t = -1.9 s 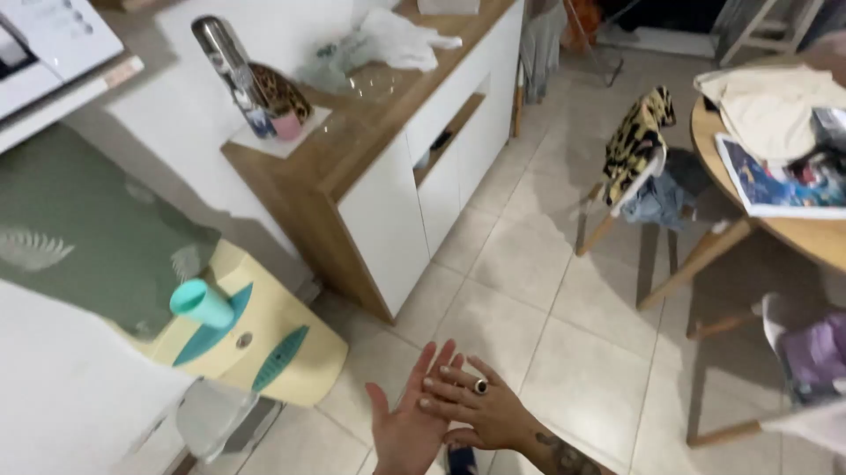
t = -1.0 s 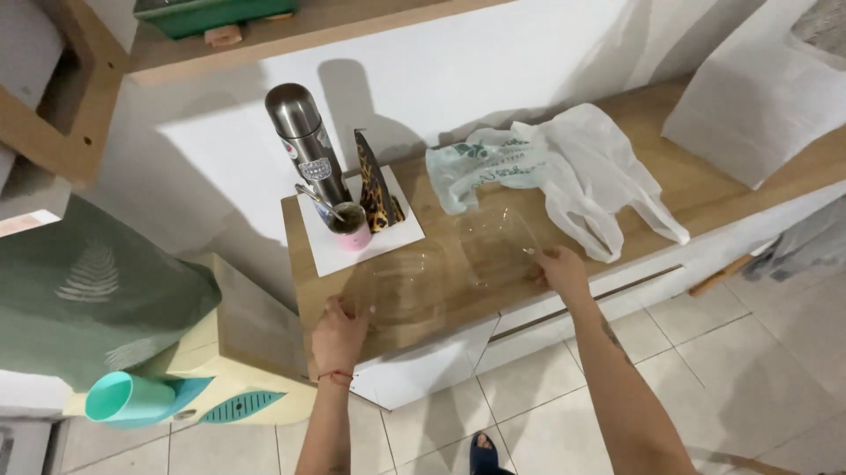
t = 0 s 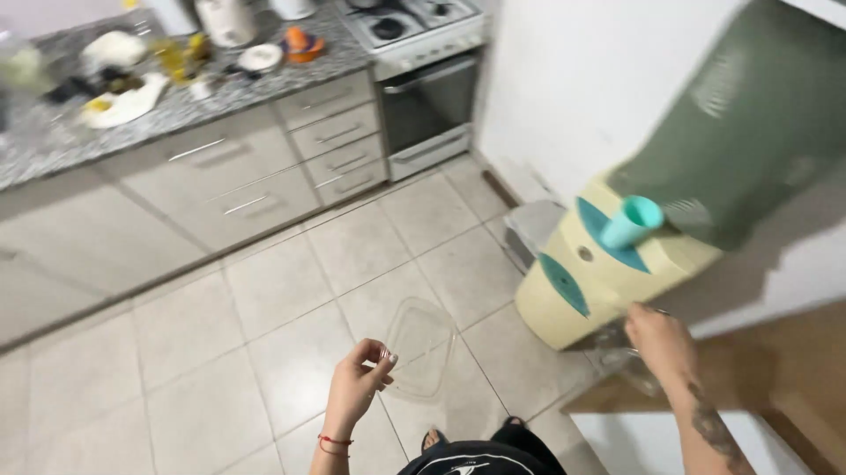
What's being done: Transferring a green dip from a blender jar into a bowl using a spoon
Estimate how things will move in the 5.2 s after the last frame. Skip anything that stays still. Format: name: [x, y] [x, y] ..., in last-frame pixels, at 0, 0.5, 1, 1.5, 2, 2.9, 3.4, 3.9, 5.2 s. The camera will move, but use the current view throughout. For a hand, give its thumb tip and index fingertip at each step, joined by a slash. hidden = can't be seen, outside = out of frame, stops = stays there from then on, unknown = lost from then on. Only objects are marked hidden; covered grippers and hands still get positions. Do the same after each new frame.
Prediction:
clear plastic container: [628, 354] [386, 175] outside outside outside outside outside outside [131, 14]
clear plastic lid: [419, 348] [266, 318] [200, 179] [149, 115] [137, 80] hidden hidden hidden hidden
left hand: [395, 362]/[388, 365] [247, 334]/[244, 342] [185, 196]/[184, 202] [134, 136]/[131, 134] [117, 84]/[110, 88] outside outside outside [85, 11]/[85, 5]
right hand: [626, 321]/[630, 318] [410, 167]/[413, 164] outside outside outside outside outside outside [147, 13]/[128, 7]

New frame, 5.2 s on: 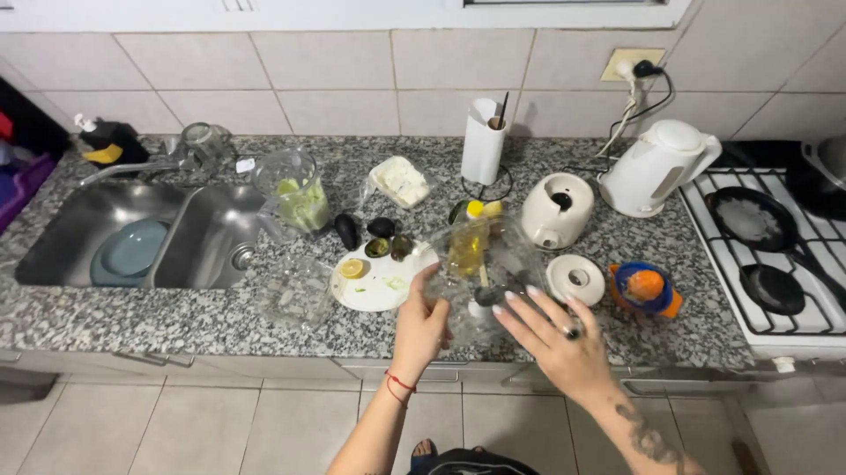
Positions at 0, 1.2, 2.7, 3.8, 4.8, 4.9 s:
clear plastic container: [486, 274] [493, 261] [466, 205] [544, 283] [503, 284] [505, 292]
left hand: [443, 298]/[439, 264] [359, 291]/[404, 270] [400, 261]/[373, 204] [463, 288]/[443, 223] [455, 295]/[456, 248] [460, 303]/[472, 260]
right hand: [532, 326]/[509, 314] [497, 319]/[500, 310] [641, 260]/[598, 275] [711, 255]/[635, 198] [503, 266]/[534, 208] [480, 250]/[512, 187]

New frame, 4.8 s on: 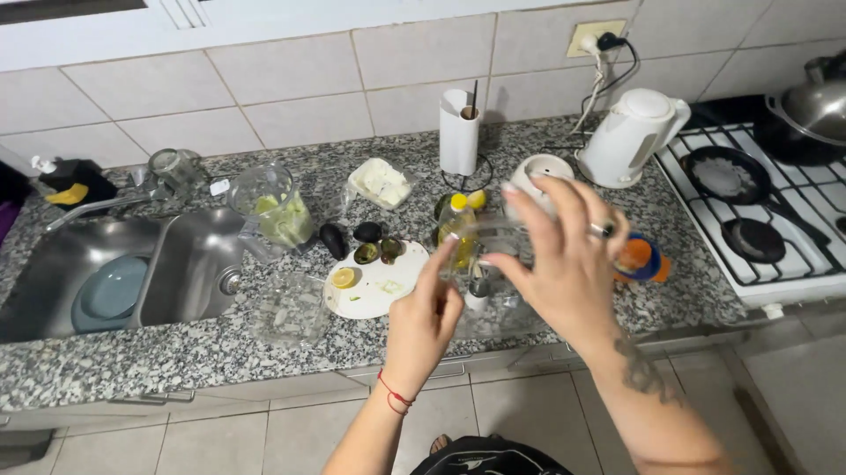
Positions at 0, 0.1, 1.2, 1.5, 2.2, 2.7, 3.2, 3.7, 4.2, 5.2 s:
clear plastic container: [496, 270] [499, 278] [442, 256] [403, 260] [301, 270] [128, 423] [201, 353] [217, 350] [259, 334] hidden
clear plastic container with lid: [291, 307] [291, 307] [291, 307] [291, 307] [291, 307] [291, 307] [291, 307] [286, 326] [305, 308] outside
left hand: [449, 288]/[444, 241] [455, 296]/[461, 251] [384, 275]/[391, 245] [336, 291]/[382, 269] [290, 306]/[260, 279] [138, 458]/[135, 454] [190, 398]/[189, 391] [201, 388]/[204, 382] [229, 369]/[227, 364] unknown
right hand: [493, 253]/[516, 191] [468, 240]/[491, 173] [501, 282]/[492, 278] [441, 310]/[435, 305] [360, 297]/[349, 300] [323, 321]/[332, 323] [316, 319]/[326, 316] [308, 328]/[327, 319] [329, 313]/[326, 304] outside

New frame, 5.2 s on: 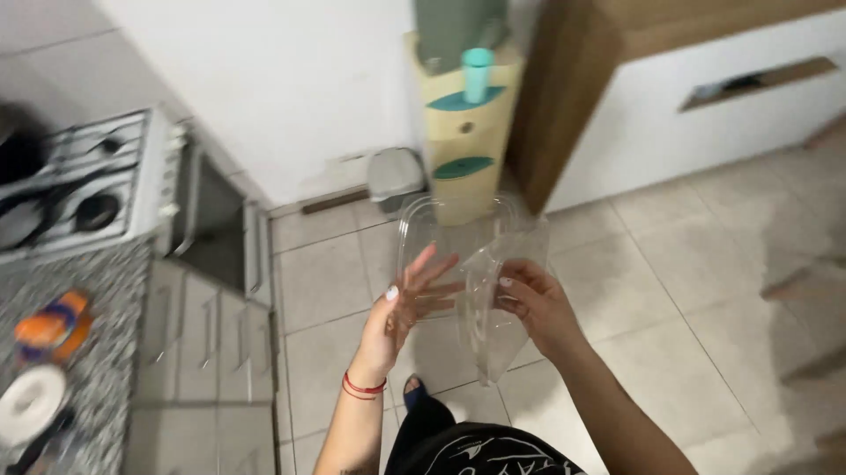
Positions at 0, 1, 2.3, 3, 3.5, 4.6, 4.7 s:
clear plastic container with lid: [473, 274] [739, 46] hidden hidden hidden hidden hidden
left hand: [391, 294]/[429, 247] outside [586, 259]/[558, 251] [348, 450]/outside outside outside outside
right hand: [500, 280]/[496, 270] [767, 61]/[768, 47] [580, 225]/[560, 238] outside outside outside outside

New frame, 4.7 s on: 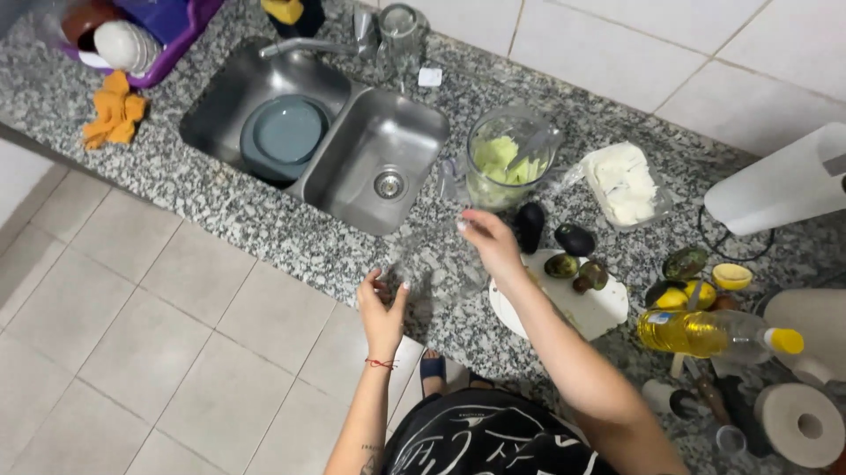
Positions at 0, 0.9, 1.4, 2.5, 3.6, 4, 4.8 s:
clear plastic container: [434, 261] [452, 264] hidden [471, 275] stops
blender jar with green dip: [509, 158] [431, 137] [395, 246] [445, 224] [435, 214] [431, 209] [436, 190]
metal spoon: [531, 144] [469, 118] [465, 216] hidden [481, 214] [472, 225] [454, 208]
left hand: [407, 281]/[382, 268] [406, 194]/[371, 196] [375, 295]/[348, 302] [432, 258]/[410, 260] [413, 250]/[421, 247] [429, 253]/[435, 254] [435, 238]/[440, 240]
right hand: [457, 219]/[464, 209] [481, 264]/[487, 241] [495, 221]/[497, 214] [476, 219]/[466, 213] [503, 222]/[491, 219] [486, 240]/[465, 229] [475, 226]/[465, 214]

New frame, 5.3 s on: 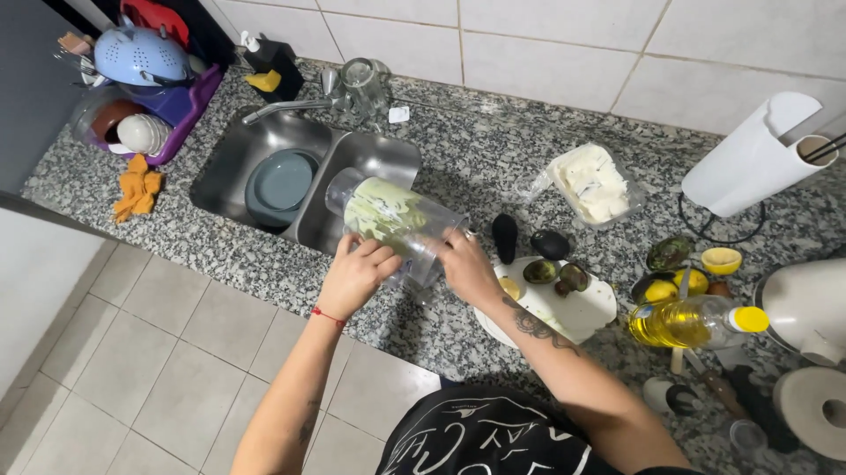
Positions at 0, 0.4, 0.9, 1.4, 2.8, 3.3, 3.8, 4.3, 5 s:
metal spoon: [420, 239] [420, 241] [421, 246] [425, 245] [426, 240] [426, 235] [438, 247] [435, 255] [456, 253]
right hand: [443, 253]/[417, 238] [441, 256]/[423, 243] [441, 266]/[437, 260] [448, 259]/[435, 248] [446, 252]/[433, 244] [454, 255]/[439, 244] [479, 271]/[460, 259] [473, 274]/[452, 265] [494, 270]/[472, 261]

